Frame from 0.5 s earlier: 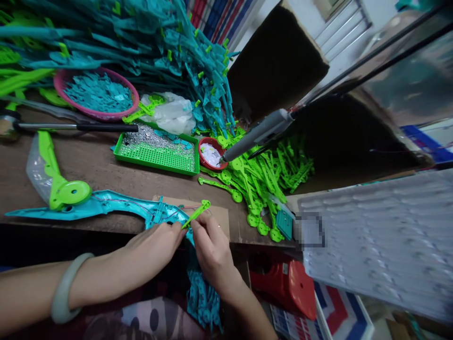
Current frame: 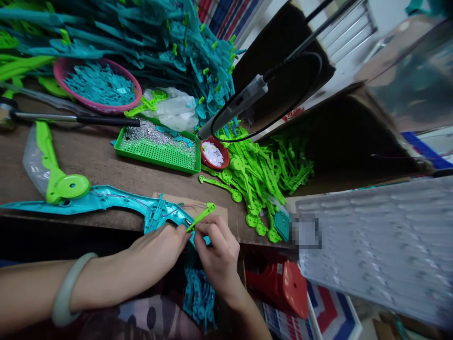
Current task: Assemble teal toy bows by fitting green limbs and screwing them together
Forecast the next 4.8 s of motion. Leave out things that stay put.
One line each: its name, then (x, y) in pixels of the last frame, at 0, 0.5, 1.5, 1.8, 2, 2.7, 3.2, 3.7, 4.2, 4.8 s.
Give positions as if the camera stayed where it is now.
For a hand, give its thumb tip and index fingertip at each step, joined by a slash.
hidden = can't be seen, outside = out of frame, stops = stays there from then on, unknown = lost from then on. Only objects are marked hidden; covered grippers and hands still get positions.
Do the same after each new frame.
green limb lower half: (195, 221) (196, 223) (205, 228) (313, 215) (450, 235) (225, 221) (223, 224) (218, 225) (215, 227) (214, 220)
right hand: (200, 229)/(194, 234) (202, 226)/(198, 229) (209, 231)/(206, 218) (305, 223)/(316, 213) outside (241, 210)/(241, 212) (224, 226)/(222, 221) (220, 233)/(215, 232) (214, 235)/(212, 233) (211, 225)/(207, 226)

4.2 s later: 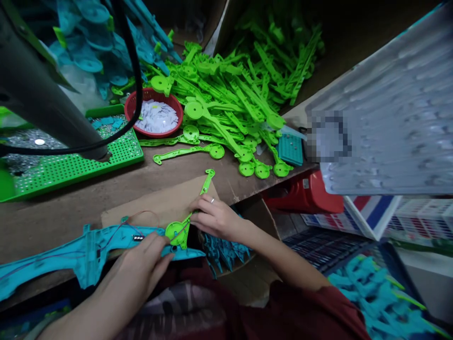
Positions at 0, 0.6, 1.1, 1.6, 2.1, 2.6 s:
green limb lower half: (193, 212) (187, 206) (187, 206) (187, 205) (186, 205) (196, 194)
left hand: (167, 249)/(169, 247) (157, 231)/(153, 243) (156, 231)/(154, 241) (164, 239)/(161, 250) (153, 226)/(149, 237) (149, 224)/(145, 234)
right hand: (194, 222)/(192, 220) (182, 217)/(182, 217) (183, 216)/(182, 217) (180, 213)/(182, 217) (174, 224)/(180, 222) (164, 226)/(168, 227)

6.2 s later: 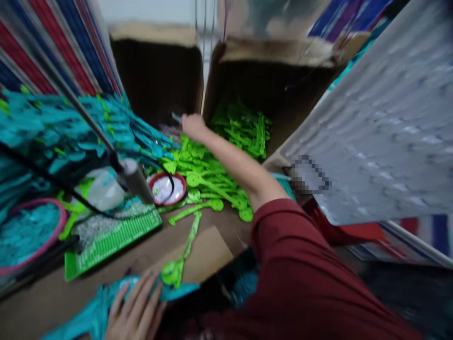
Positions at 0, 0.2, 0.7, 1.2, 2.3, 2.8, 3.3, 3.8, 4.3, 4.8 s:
clear plastic blade insert: (177, 118) (223, 119) (192, 250) (188, 248) (199, 245) stops
green limb cover half: hidden hidden hidden hidden hidden hidden (267, 121) (177, 246) (187, 249) (187, 249)
left hand: (156, 306)/(162, 289) (166, 301)/(167, 282) (184, 297)/(176, 266) (181, 292)/(180, 272) (185, 294)/(187, 272) (191, 278)/(199, 270) (215, 249)/(211, 220) (177, 280)/(177, 291) (164, 299)/(161, 275) (176, 293)/(171, 272)
right hand: (182, 124)/(185, 119) (210, 148)/(205, 153) (187, 262)/(192, 257) (183, 262)/(193, 252) (233, 168)/(232, 164) (248, 135)/(246, 140) (258, 134)/(256, 133) (181, 294)/(175, 259) (178, 298)/(177, 264) (173, 300)/(178, 263)

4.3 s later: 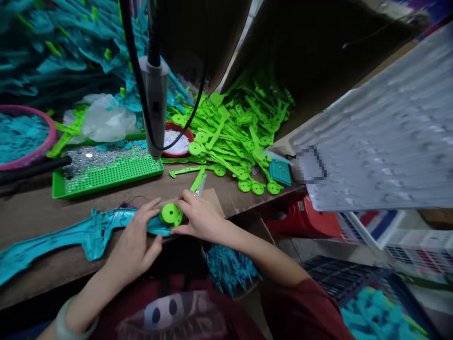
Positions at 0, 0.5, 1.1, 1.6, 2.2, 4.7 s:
green limb cover half: (188, 196) (187, 199) (188, 211) (192, 209) (191, 210) (187, 209)
grey hanging electric screwdriver: (155, 104) (155, 104) (155, 104) (155, 104) (155, 104) (152, 116)
left hand: (160, 230)/(161, 208) (169, 231)/(169, 211) (160, 240)/(168, 230) (184, 218)/(185, 214) (185, 219)/(185, 218) unknown
right hand: (172, 234)/(175, 207) (167, 235)/(175, 208) (203, 184)/(202, 184) (205, 187)/(201, 188) (210, 180)/(202, 187) (123, 131)/(129, 123)

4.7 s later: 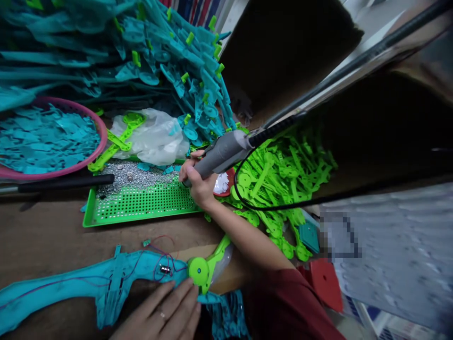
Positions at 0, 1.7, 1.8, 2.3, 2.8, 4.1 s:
grey hanging electric screwdriver: (219, 156) (307, 236) (300, 225) (221, 149) (212, 147) hidden
right hand: (187, 166)/(192, 155) (264, 228)/(263, 216) (264, 227)/(264, 212) (185, 163)/(188, 153) (181, 165)/(181, 156) unknown

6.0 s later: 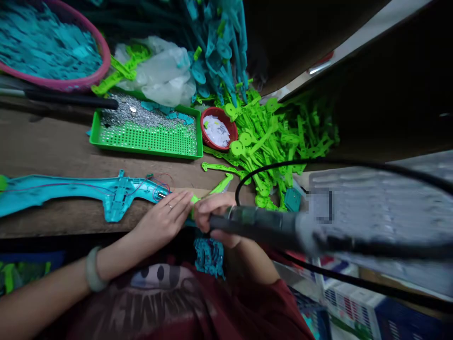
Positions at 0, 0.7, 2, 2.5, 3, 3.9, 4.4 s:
teal bow body: (119, 195) (116, 202) (106, 210) stops
green limb cover half: (216, 190) (211, 202) (218, 208) stops
small circuit board with wires: (150, 176) hidden (119, 173) (115, 177) (112, 168) (132, 174) (126, 174)
left hand: (186, 219)/(195, 206) (123, 191)/(124, 192) (122, 185)/(119, 180) (107, 190)/(109, 183) (101, 181)/(123, 184) (122, 204)/(126, 202) (115, 206)/(129, 194)

